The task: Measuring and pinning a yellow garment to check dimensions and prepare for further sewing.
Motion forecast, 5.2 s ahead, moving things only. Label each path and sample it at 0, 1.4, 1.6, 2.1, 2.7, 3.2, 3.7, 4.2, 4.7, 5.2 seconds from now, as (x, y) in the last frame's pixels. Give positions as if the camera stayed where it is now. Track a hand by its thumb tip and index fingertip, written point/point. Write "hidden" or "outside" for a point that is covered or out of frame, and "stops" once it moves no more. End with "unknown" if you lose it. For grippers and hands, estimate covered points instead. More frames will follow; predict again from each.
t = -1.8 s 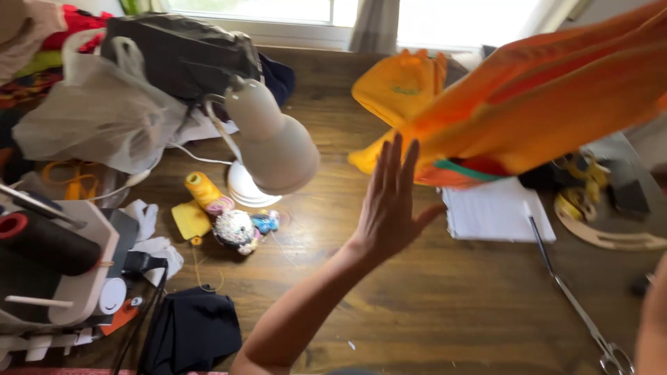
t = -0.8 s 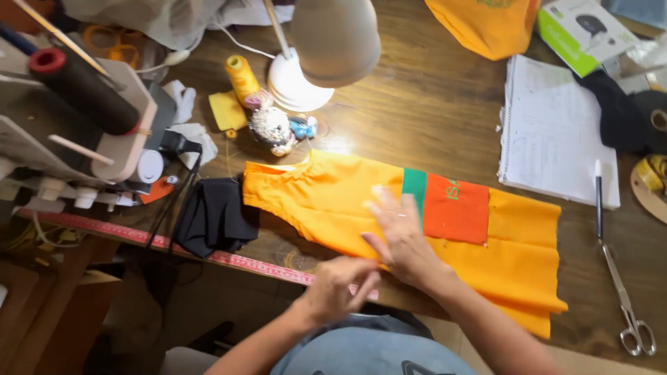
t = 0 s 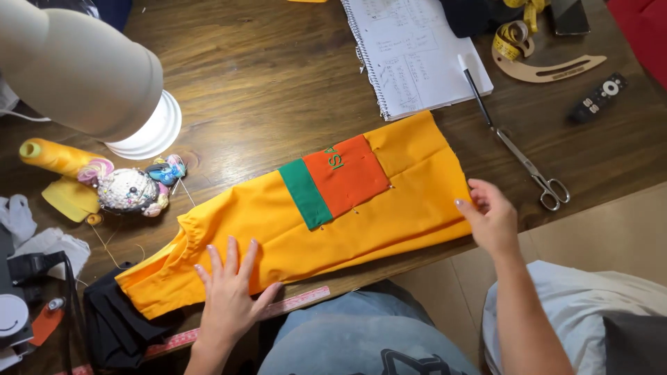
yellow garment with orange and green pocket: (307, 214) (320, 218) (307, 223) (305, 228) (307, 225) (292, 233) (302, 221) (301, 223) (296, 220) (285, 222)
left hand: (280, 287)/(249, 240) (134, 313)/(148, 269) (139, 308)/(151, 264) (245, 296)/(229, 288) (242, 287)/(242, 296) (194, 289)/(182, 279) (164, 273)/(132, 248) (170, 278)/(148, 272) (168, 278)/(151, 277) (187, 283)/(171, 268)
right hand: (461, 202)/(473, 179) (407, 220)/(414, 212) (284, 295)/(280, 282) (272, 277)/(273, 280) (274, 289)/(268, 284) (263, 325)/(238, 295) (276, 317)/(241, 296) (219, 248)/(187, 241) (190, 257)/(189, 244) (194, 265)/(203, 259)

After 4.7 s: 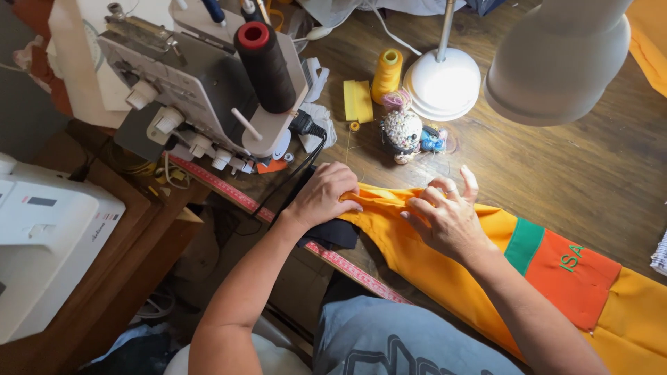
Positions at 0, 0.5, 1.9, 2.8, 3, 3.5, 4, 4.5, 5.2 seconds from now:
yellow garment with orange and green pocket: (516, 271) (521, 269) (513, 291) (516, 287) (514, 286) (504, 285) (534, 284) (546, 283) (543, 281)
left hand: (359, 207)/(354, 196) (379, 226)/(384, 208) (404, 220)/(399, 218) (370, 218)/(347, 204) (361, 217)/(346, 214) (361, 212)/(351, 209) (398, 213)/(393, 217) (408, 211)/(405, 221) (407, 221)/(404, 203)
right hand: (404, 214)/(411, 205) (411, 226)/(418, 226) (412, 264)/(433, 228) (414, 215)/(432, 184) (405, 200)/(413, 200) (409, 204)/(418, 199) (422, 237)/(429, 228) (419, 223)/(418, 221) (428, 227)/(431, 231)

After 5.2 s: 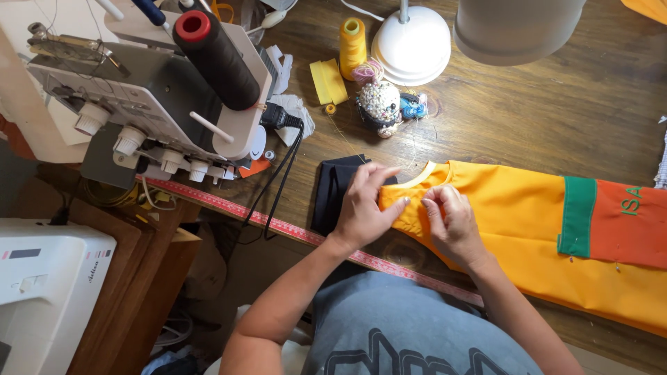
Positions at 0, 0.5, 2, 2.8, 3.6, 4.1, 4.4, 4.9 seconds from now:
yellow garment with orange and green pocket: (552, 229) (554, 232) (600, 248) (568, 234) stops
silver scissors: hidden hidden hidden (454, 228) (472, 248) (458, 246) (485, 260) (470, 254)
left hand: (403, 196)/(397, 179) (411, 199)/(405, 200) (404, 189)/(411, 186) (415, 188)/(413, 191) (401, 197)/(404, 199) (398, 195)/(404, 201) (397, 194)/(399, 204) (391, 201)/(404, 198)
right hand: (425, 199)/(429, 202) (428, 256)/(421, 238) outside (464, 250)/(481, 243) (466, 284)/(478, 263) (469, 270)/(468, 260) (480, 293)/(490, 284) (486, 278)/(485, 265)

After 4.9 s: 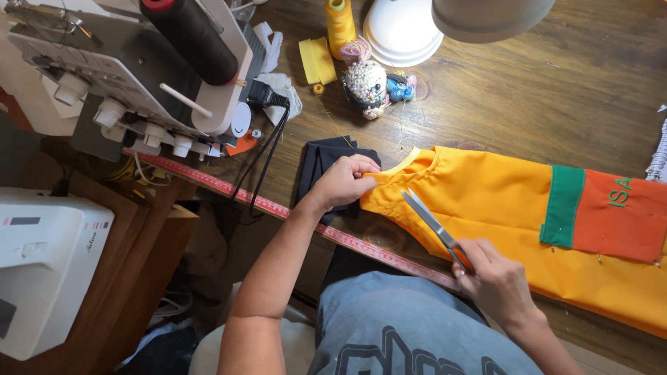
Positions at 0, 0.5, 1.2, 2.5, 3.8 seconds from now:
silver scissors: (444, 236) (437, 225) (413, 211) (421, 204) (431, 230)
left hand: (369, 182)/(383, 179) (377, 173)/(384, 177) (377, 170)/(388, 173) (373, 174)/(386, 173) (372, 172)/(384, 155)
right hand: (458, 261)/(457, 248) (449, 252)/(451, 231) (413, 240)/(431, 221) (422, 239)/(429, 219) (468, 257)/(445, 228)

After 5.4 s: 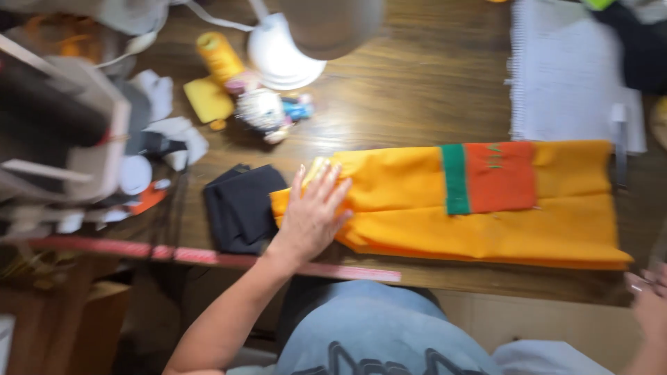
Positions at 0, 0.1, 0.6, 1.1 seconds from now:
silver scissors: (657, 255) (644, 250) outside outside
left hand: (346, 211)/(346, 183) (371, 228)/(376, 193) (376, 256)/(380, 196) (336, 221)/(333, 182)
right hand: (631, 274)/(660, 264) (627, 281)/(646, 265) (601, 251)/(613, 240) (461, 222)/(499, 188)

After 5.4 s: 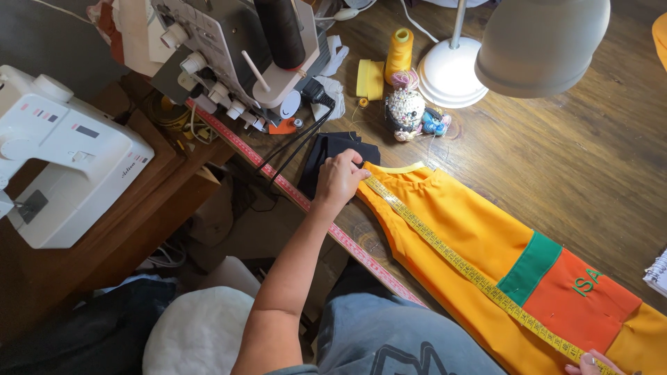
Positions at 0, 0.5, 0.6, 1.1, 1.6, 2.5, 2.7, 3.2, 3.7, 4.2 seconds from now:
yellow measuring tape: (479, 281) (490, 281) (490, 281) (507, 295) (519, 294) (515, 306) (520, 301) (531, 310) (543, 300) (534, 296)
left hand: (367, 173)/(362, 166) (363, 171)/(360, 168) (362, 173)/(359, 169) (367, 178)/(359, 177) (356, 173)/(350, 166) (353, 172)/(347, 166) (355, 172)/(348, 166) (353, 171)/(346, 165) stops

